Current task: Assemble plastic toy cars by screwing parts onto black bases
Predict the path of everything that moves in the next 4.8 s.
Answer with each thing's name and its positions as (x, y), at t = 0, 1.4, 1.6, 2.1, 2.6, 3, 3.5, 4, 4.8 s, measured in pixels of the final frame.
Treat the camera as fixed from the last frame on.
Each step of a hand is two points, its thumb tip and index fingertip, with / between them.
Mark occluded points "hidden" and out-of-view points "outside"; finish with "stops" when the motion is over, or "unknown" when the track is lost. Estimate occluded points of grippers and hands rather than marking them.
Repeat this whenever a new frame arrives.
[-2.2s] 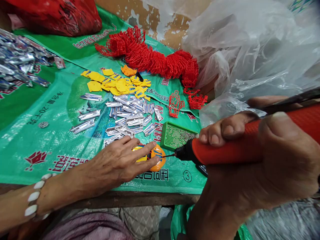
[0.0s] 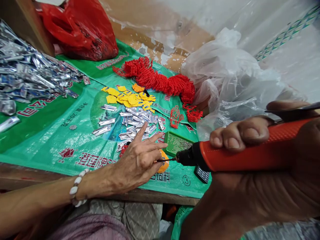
red electric screwdriver: (253, 148) (233, 147) (231, 146) (226, 145) (226, 145) (223, 145) (225, 143) (229, 135) (233, 126)
left hand: (164, 161)/(164, 163) (144, 162)/(151, 160) (145, 161)/(151, 160) (147, 161)/(151, 160) (146, 161)/(151, 160) (147, 161)/(151, 160) (148, 161)/(153, 160) (146, 172)/(155, 158) (147, 162)/(154, 158)

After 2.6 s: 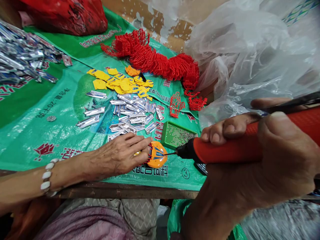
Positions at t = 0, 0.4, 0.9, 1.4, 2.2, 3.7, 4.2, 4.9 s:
red electric screwdriver: (250, 142) (247, 142) (251, 139) (253, 126) (255, 113) (247, 117) (246, 116) (248, 117)
left hand: (140, 156)/(147, 154) (142, 156)/(147, 154) (143, 156)/(149, 154) (140, 168)/(151, 153) (141, 157)/(149, 153) stops
right hand: (261, 117)/(262, 106) (259, 120)/(250, 123) (231, 123)/(246, 111) unknown

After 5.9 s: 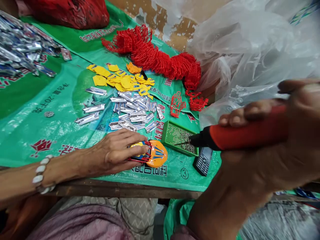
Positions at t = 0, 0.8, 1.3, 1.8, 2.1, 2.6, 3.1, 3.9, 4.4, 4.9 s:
red electric screwdriver: (258, 132) (242, 151) hidden (294, 117) (277, 114) (262, 113) (258, 110) (258, 113) (264, 115) (252, 133)
left hand: (141, 160)/(146, 152) (142, 161)/(148, 150) (145, 161)/(149, 150) (135, 159)/(149, 150) (138, 158)/(151, 149) (141, 158)/(150, 151) (142, 159)/(151, 151) (142, 159)/(150, 151) (141, 158)/(151, 150) (144, 160)/(153, 137)

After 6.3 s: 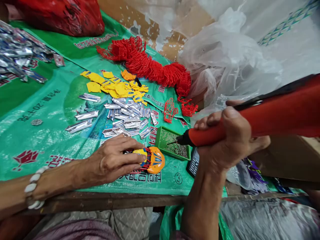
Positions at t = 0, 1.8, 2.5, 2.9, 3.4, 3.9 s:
red electric screwdriver: (253, 121) (211, 120) hidden hidden (238, 112) (235, 113)
left hand: (139, 164)/(144, 160) (142, 168)/(144, 136) (145, 167)/(145, 147) stops

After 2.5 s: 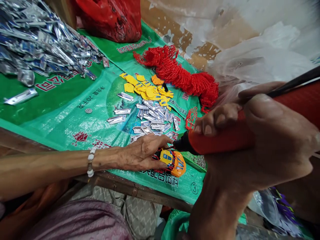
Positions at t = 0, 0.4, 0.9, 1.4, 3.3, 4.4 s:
red electric screwdriver: hidden hidden (287, 134) (282, 134) (248, 158) (281, 158)

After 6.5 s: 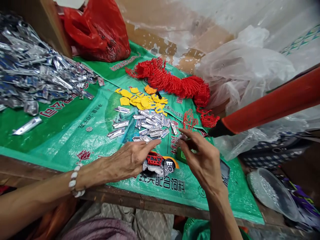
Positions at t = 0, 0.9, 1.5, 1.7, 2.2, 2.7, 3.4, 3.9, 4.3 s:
orange and yellow toy car: (158, 165) (158, 169) (159, 173) (159, 174) (163, 174) (159, 175) (159, 174) (159, 175) (162, 174)
silver plastic side panel: hidden (153, 162) (155, 166) (157, 171) (157, 169) (156, 172) (155, 170) (156, 172) (160, 172)
right hand: (177, 142)/(174, 134) (156, 165)/(163, 171) (161, 169)/(164, 172) (160, 170)/(165, 165) (161, 176)/(165, 168) (162, 170)/(159, 170) (163, 172)/(163, 174) (162, 172)/(164, 174) (163, 178)/(163, 171)

